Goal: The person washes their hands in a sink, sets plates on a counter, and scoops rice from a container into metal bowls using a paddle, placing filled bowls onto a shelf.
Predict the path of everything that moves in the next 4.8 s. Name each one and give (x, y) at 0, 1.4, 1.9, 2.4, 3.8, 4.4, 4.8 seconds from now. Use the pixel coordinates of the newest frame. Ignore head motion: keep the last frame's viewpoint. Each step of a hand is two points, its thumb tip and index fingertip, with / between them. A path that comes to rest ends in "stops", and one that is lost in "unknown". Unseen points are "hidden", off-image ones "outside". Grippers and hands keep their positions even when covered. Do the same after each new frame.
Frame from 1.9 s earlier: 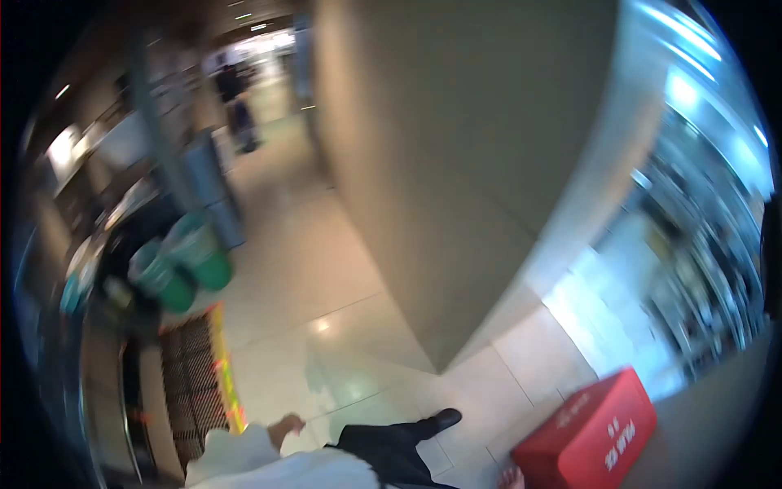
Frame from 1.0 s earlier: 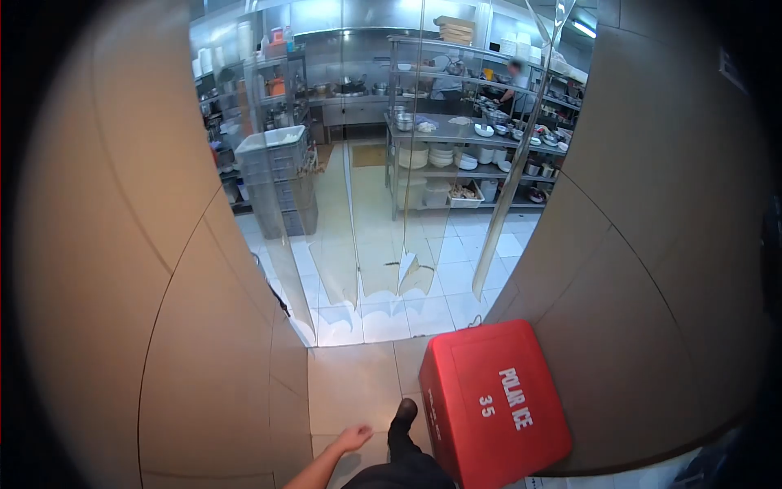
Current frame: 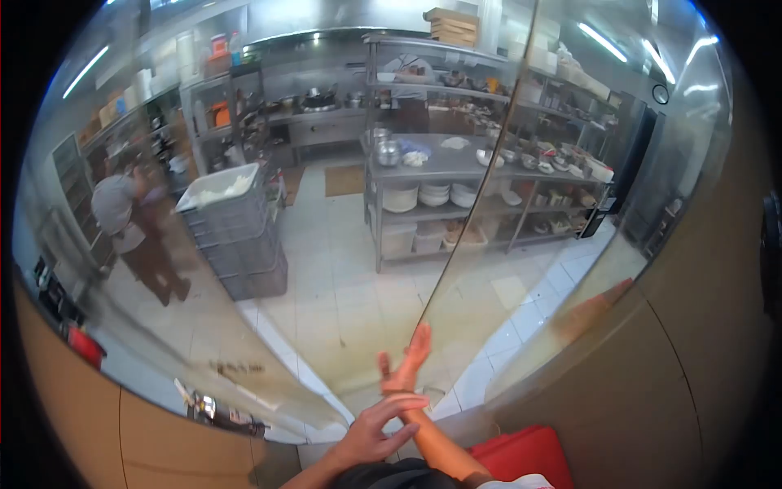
white square plate: (489, 158) (489, 158) (489, 158) (489, 158) (489, 158) (483, 146) (460, 147)
small metal cup: hidden (488, 156) (488, 156) (488, 156) (489, 156) (482, 144) (458, 145)
left hand: (412, 419)/(418, 395) (378, 241)/(374, 242) (372, 227)/(368, 231) (401, 225)/(400, 229) (430, 166)/(429, 168) (458, 148)/(457, 150) (452, 147)/(449, 147)
right hand: (384, 348)/(408, 328) (455, 246)/(454, 250) (460, 241)/(459, 245) (492, 174)/(495, 177) (499, 161)/(500, 162) (492, 149)/(493, 148) (468, 152)/(470, 153)

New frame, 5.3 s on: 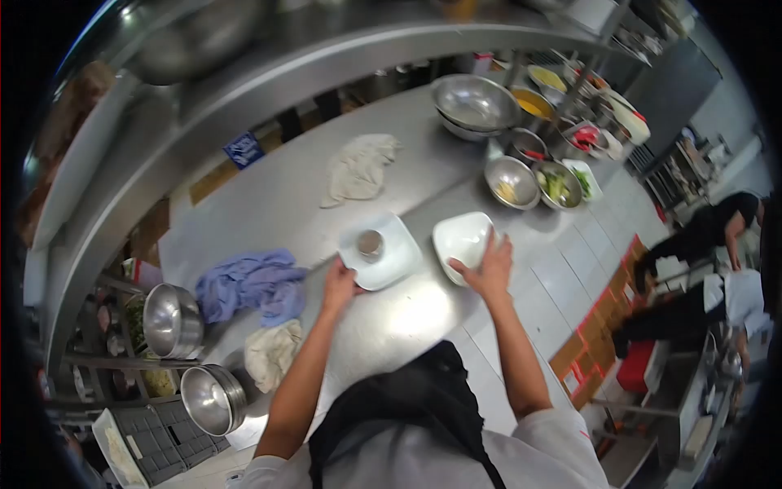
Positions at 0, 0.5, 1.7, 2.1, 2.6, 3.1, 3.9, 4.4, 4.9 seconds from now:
white square plate: (380, 253) (383, 251) (382, 248) (382, 243) (360, 237) stops
white square plate: (464, 244) (466, 250) (428, 185) (410, 170) stops
white square plate: hidden hidden (465, 250) (465, 249) (431, 233) stops
small metal cup: (370, 246) (375, 247) (374, 243) (374, 236) (353, 231) stops
left hand: (354, 268)/(350, 250) (357, 268)/(348, 246) (359, 266)/(352, 257) (355, 259)/(350, 249) (335, 252)/(329, 241) (335, 313)/(332, 302) (371, 394)/(375, 388) (384, 403)/(372, 418) (363, 431)/(361, 438)
right hand: (455, 255)/(495, 224) (505, 246)/(506, 241) (462, 186)/(466, 183) (491, 248)/(490, 249) (459, 235)/(457, 236) (469, 211)/(474, 207) (435, 318)/(440, 334) (469, 374)/(466, 373) (432, 424)/(432, 419)

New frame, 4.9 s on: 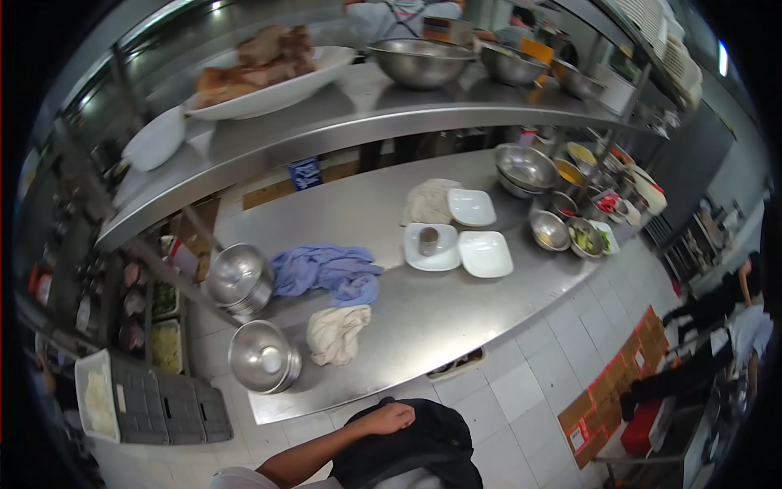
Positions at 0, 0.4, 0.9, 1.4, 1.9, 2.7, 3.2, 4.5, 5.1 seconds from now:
left hand: (413, 410)/(406, 419) (343, 449)/(338, 451) outside outside outside (103, 438)/(105, 439) (60, 376)/(62, 375) unknown
right hand: (455, 440)/(455, 436) (436, 434)/(434, 432) (438, 481)/(437, 481) (368, 474)/(369, 477) (310, 464)/(309, 461) (124, 411)/(127, 412) (89, 409)/(92, 412) (94, 419)/(97, 419) (99, 430)/(101, 429)

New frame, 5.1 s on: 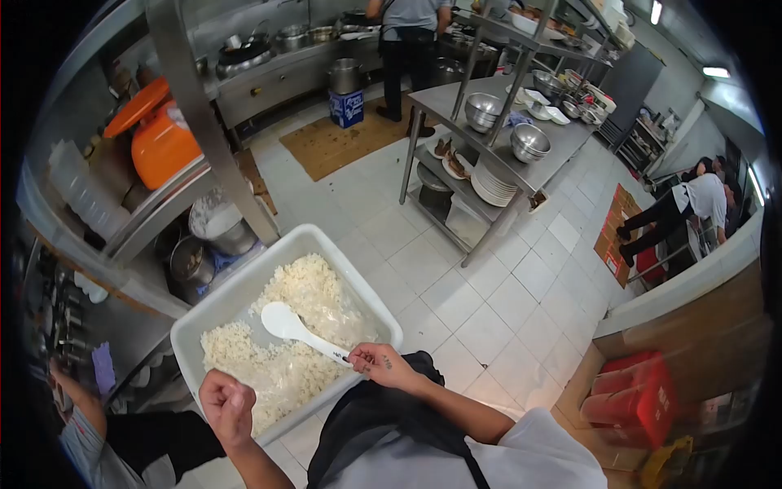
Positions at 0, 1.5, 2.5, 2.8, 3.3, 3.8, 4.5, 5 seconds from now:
white rice paddle: (299, 333) (303, 287) (304, 339) (304, 339) (304, 339) (304, 339) (287, 329) (286, 333)
steel bowl: (485, 106) (485, 104) (416, 116) (284, 276) (234, 329) (243, 335) (227, 338) (229, 338)
steel bowl: hidden hidden (411, 124) (294, 308) (245, 353) hidden hidden hidden
left hand: (236, 395)/(232, 389) (381, 229)/(376, 235) (361, 260)/(357, 257) (263, 311)/(253, 304) (222, 343)/(213, 330) (222, 348)/(215, 337) (207, 351)/(205, 352) (208, 351)/(207, 354)
right hand: (356, 358)/(353, 358) (479, 106)/(482, 107) (438, 127)/(435, 124) (322, 294)/(314, 292) (250, 347)/(245, 337) (324, 338)/(330, 330) (322, 357)/(328, 343) (310, 353)/(308, 342)

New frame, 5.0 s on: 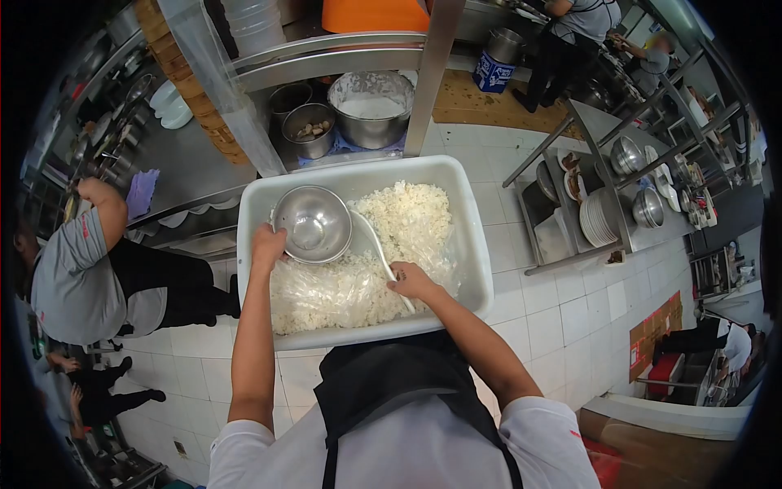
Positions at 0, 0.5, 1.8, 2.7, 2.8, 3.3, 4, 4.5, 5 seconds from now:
white rice paddle: (378, 248) (449, 209) (418, 234) (377, 254) (374, 249) (406, 244) (367, 207) (453, 196) (453, 233)
steel bowl: (312, 224) (317, 224) (325, 231) (297, 229) (288, 237) (274, 247) (342, 224) (314, 225) (285, 216)
steel bowl: hidden hidden hidden hidden hidden hidden hidden (333, 256) (328, 234)
left hand: (282, 226)/(276, 228) (286, 226)/(280, 228) (302, 242)/(293, 243) (262, 243)/(256, 241) (255, 252)/(249, 250) (244, 266)/(241, 264) (317, 228)/(310, 234) (284, 226)/(276, 226) (246, 230)/(248, 230)
right hand: (391, 280)/(393, 268) (459, 248)/(465, 234) (414, 235)/(416, 240) (365, 249)/(367, 250) (359, 244)/(361, 244) (401, 240)/(400, 247) (406, 239)/(400, 221) (470, 229)/(475, 200) (452, 245)/(458, 230)

